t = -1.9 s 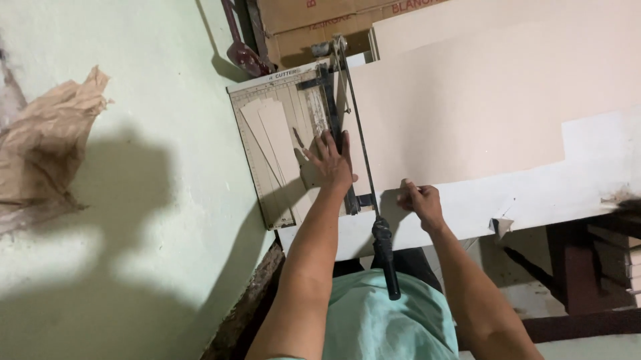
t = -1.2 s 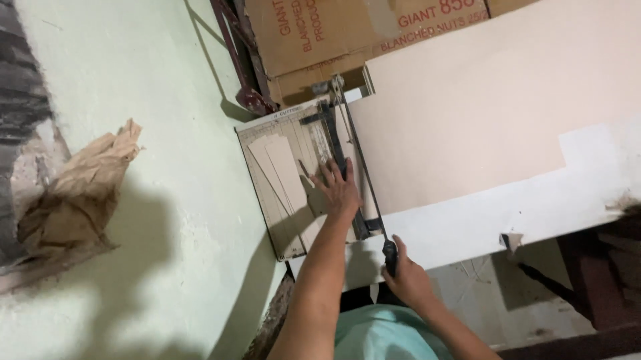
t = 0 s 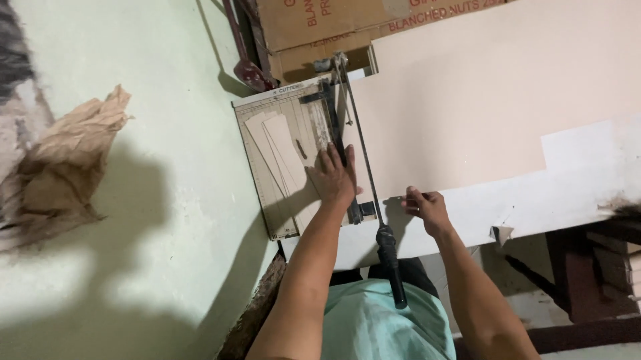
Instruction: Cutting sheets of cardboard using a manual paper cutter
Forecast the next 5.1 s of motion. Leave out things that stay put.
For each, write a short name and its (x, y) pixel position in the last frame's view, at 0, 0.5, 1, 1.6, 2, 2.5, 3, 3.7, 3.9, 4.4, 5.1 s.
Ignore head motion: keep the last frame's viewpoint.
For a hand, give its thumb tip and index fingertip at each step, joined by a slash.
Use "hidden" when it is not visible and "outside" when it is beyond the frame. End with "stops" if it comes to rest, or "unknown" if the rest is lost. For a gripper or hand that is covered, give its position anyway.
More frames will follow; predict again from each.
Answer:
beige cardboard sheet: (446, 128) (450, 117) (448, 129) (442, 141) (440, 131) (437, 131) (451, 132) (438, 133) (439, 122) (431, 126) (437, 131)
left hand: (363, 191)/(349, 150) (359, 191)/(347, 148) (358, 196)/(370, 188) (341, 197)/(338, 183) (361, 194)/(351, 151) (364, 194)/(349, 147) (376, 188)/(379, 196) (358, 191)/(349, 160) (365, 193)/(352, 152) (363, 194)/(350, 151) (362, 197)/(365, 202)
right hand: (407, 189)/(405, 198) (374, 254)/(385, 223) (402, 218)/(397, 211) (421, 200)/(420, 207) (416, 189)/(412, 200) (377, 250)/(388, 220) (418, 219)/(412, 214) (419, 196)/(419, 197) (416, 188)/(413, 197) (379, 257)/(389, 221) (436, 181)/(432, 191)

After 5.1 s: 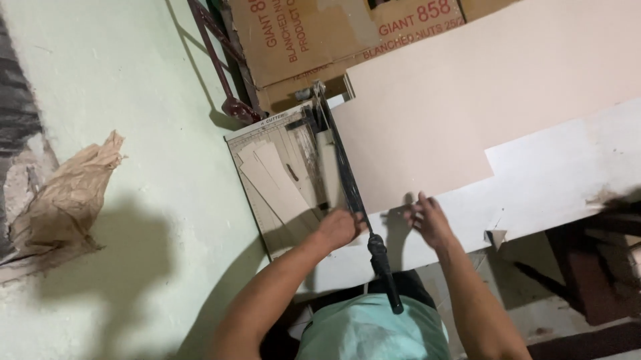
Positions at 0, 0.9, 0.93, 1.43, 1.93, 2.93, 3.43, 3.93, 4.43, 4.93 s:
beige cardboard sheet: (413, 144) (399, 143) (399, 144) (404, 143) (404, 143) (388, 142) (395, 144) (395, 144) (382, 147) (378, 150)
left hand: (352, 213)/(355, 217) (349, 203)/(333, 165) (349, 203)/(333, 165) (355, 199)/(341, 162) (337, 238)/(335, 237) (350, 206)/(335, 166) (354, 203)/(346, 167) (343, 238)/(341, 236) (335, 203)/(329, 182) (346, 201)/(334, 169)
right hand: (418, 191)/(417, 201) (377, 218)/(379, 211) (370, 234)/(378, 216) (376, 266)/(387, 230) (414, 188)/(419, 194) (374, 236)/(382, 221) (376, 272)/(385, 231) (408, 191)/(414, 195) (390, 204)/(389, 212) (383, 205)/(381, 213)

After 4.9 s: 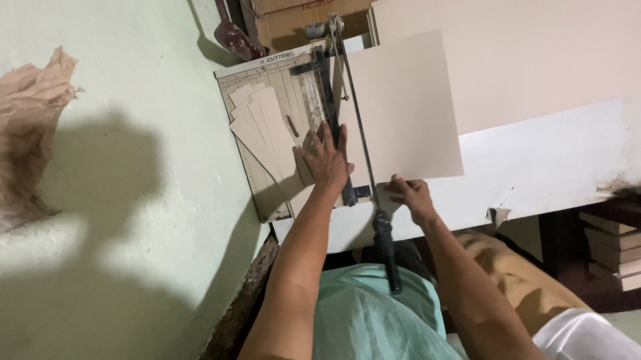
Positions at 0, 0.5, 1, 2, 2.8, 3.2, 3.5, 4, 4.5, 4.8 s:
paper cutter blade arm with black handle: (382, 222) (382, 222) (382, 222) (382, 222) (382, 222) (382, 222) (378, 221) (375, 209) (381, 222) (381, 222)
beige cardboard sheet: (399, 110) (396, 114) (398, 112) (406, 110) (389, 124) (392, 117) (392, 115) (398, 115) (398, 120) (402, 126)
left hand: (353, 165)/(345, 127) (356, 174)/(343, 126) (350, 176)/(340, 129) (364, 179)/(355, 178) (348, 167)/(335, 140) (354, 177)/(343, 129) (353, 177)/(342, 130) (354, 177)/(341, 128) (361, 179)/(366, 180) (323, 196)/(327, 185)
right hand: (394, 173)/(389, 181) (391, 176)/(385, 186) (388, 181)/(388, 198) (407, 207)/(396, 206) (399, 182)/(395, 189) (394, 184)/(392, 198) (361, 250)/(382, 209) (373, 231)/(379, 202) (420, 197)/(431, 189) (446, 179)/(449, 159)

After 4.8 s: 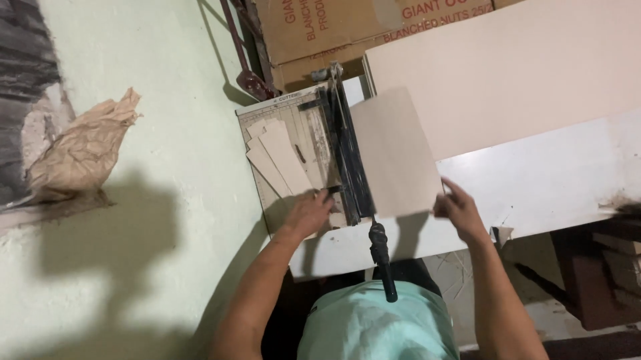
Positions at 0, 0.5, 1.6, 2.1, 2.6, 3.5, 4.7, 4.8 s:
beige cardboard sheet: (397, 152) (376, 148) (381, 149) (380, 167) (369, 149) (377, 149) (363, 149) (362, 150)
left hand: (326, 216)/(331, 206) (361, 194)/(346, 156) (370, 197)/(370, 195) (333, 195)/(332, 185) (356, 194)/(345, 153) (357, 166)/(350, 159) (355, 191)/(343, 154) (355, 191)/(342, 154)
right hand: (439, 197)/(442, 180) (414, 197)/(416, 179) (391, 234)/(398, 216) (414, 213)/(412, 193) (400, 197)/(399, 179) (377, 249)/(388, 219) (385, 200)/(384, 181) (387, 203)/(390, 187)

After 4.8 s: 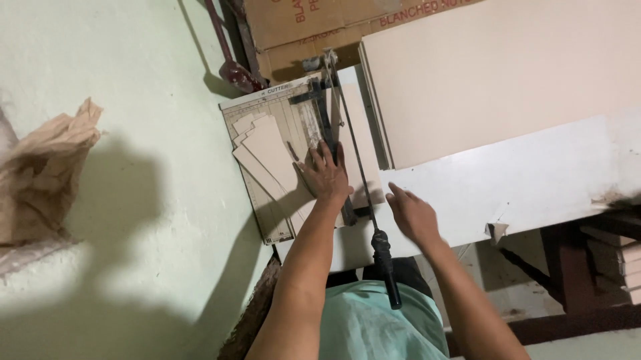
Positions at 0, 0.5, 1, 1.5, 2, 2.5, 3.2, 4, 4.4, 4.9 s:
left hand: (352, 190)/(337, 150) (351, 189)/(341, 144) (346, 211)/(344, 215) (318, 207)/(320, 196) (328, 200)/(330, 189) (354, 190)/(344, 145) (353, 190)/(339, 144) (333, 214)/(334, 210) (310, 177)/(260, 173) (281, 170)/(249, 157)
right hand: (387, 203)/(389, 186) (373, 251)/(382, 220) (378, 198)/(394, 189) (380, 190)/(378, 182) (367, 186)/(365, 171) (368, 183)/(358, 174) (377, 251)/(381, 220) (450, 278)/(457, 265) (477, 311)/(482, 308) (479, 308)/(486, 305)

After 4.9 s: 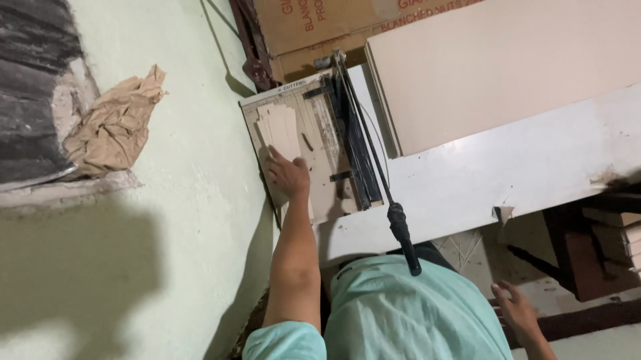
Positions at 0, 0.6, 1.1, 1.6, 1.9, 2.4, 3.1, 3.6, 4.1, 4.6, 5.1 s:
beige cardboard sheet: (511, 66) (511, 66) (511, 66) (547, 48) (554, 41) (549, 42) (500, 114) (480, 115) (477, 103) (491, 102) (498, 97)
left hand: (298, 161)/(268, 149) (310, 176)/(276, 166) (362, 179)/(346, 161) (414, 138)/(404, 140) (417, 132)/(405, 133) (448, 122)/(442, 132) (336, 224)/(337, 221) (352, 182)/(344, 165) (359, 177)/(349, 137) stops
right hand: (493, 283)/(499, 283) (441, 236)/(442, 223) (379, 199)/(376, 176) (468, 155)/(469, 131) (459, 152)/(457, 133) (525, 133)/(520, 148) (434, 188)/(437, 201) (400, 186)/(399, 188) (395, 181)/(397, 196) (384, 234)/(388, 205) (383, 234)/(390, 204)

